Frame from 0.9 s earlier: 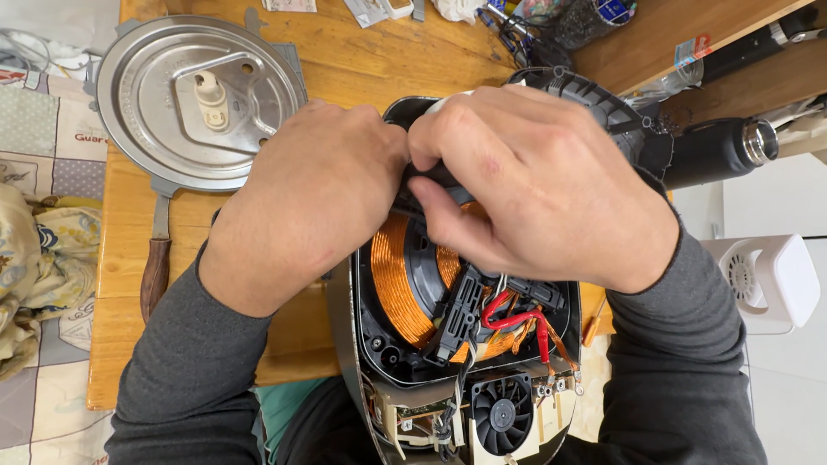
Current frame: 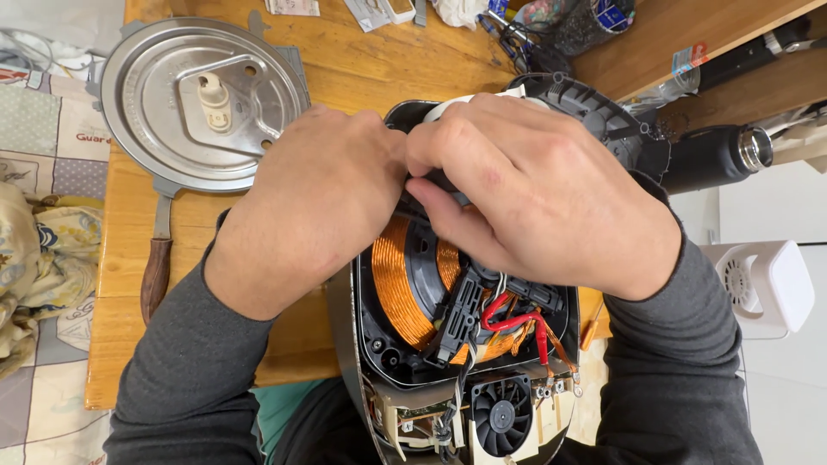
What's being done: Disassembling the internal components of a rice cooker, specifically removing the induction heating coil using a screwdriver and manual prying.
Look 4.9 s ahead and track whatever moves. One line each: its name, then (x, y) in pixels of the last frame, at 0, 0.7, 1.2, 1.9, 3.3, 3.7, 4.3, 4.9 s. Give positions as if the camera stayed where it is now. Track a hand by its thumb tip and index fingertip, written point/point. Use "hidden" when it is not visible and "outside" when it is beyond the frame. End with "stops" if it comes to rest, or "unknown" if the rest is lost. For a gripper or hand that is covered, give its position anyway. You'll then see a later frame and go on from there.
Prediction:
left hand: (383, 171)/(371, 204) (383, 169)/(375, 209) (385, 170)/(376, 206) (385, 169)/(377, 209) (409, 166)/(388, 191) (402, 166)/(390, 187) (396, 169)/(373, 199) (386, 168)/(371, 202)
right hand: (414, 180)/(432, 164) (411, 190)/(428, 177) (415, 187)/(425, 175) (414, 193)/(426, 176) (406, 192)/(430, 180) (403, 192)/(422, 169) (406, 196)/(433, 184) (408, 195)/(420, 175)

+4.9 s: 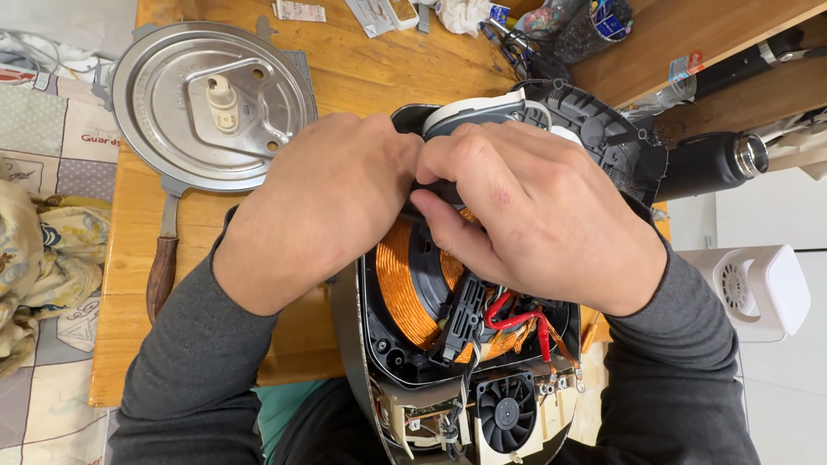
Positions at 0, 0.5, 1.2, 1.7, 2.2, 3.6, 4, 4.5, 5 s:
black-handled screwdriver: (443, 191) (441, 191) (446, 184) (457, 178) (450, 200) (582, 174) (711, 200) (772, 216) (666, 232)
left hand: (394, 170)/(379, 203) (398, 176)/(378, 201) (403, 173)/(386, 193) (402, 167)/(388, 182) (396, 177)/(383, 204) (397, 153)/(428, 155) (525, 141)/(560, 158) (576, 159)/(595, 188) (590, 211)/(589, 224)
right hand: (420, 195)/(432, 175) (409, 198)/(437, 172) (414, 195)/(439, 165) (430, 190)/(450, 160) (421, 207)/(441, 186) (541, 195)/(625, 197) (803, 244)/(726, 180) (708, 191)/(704, 198) (584, 201)/(586, 203)

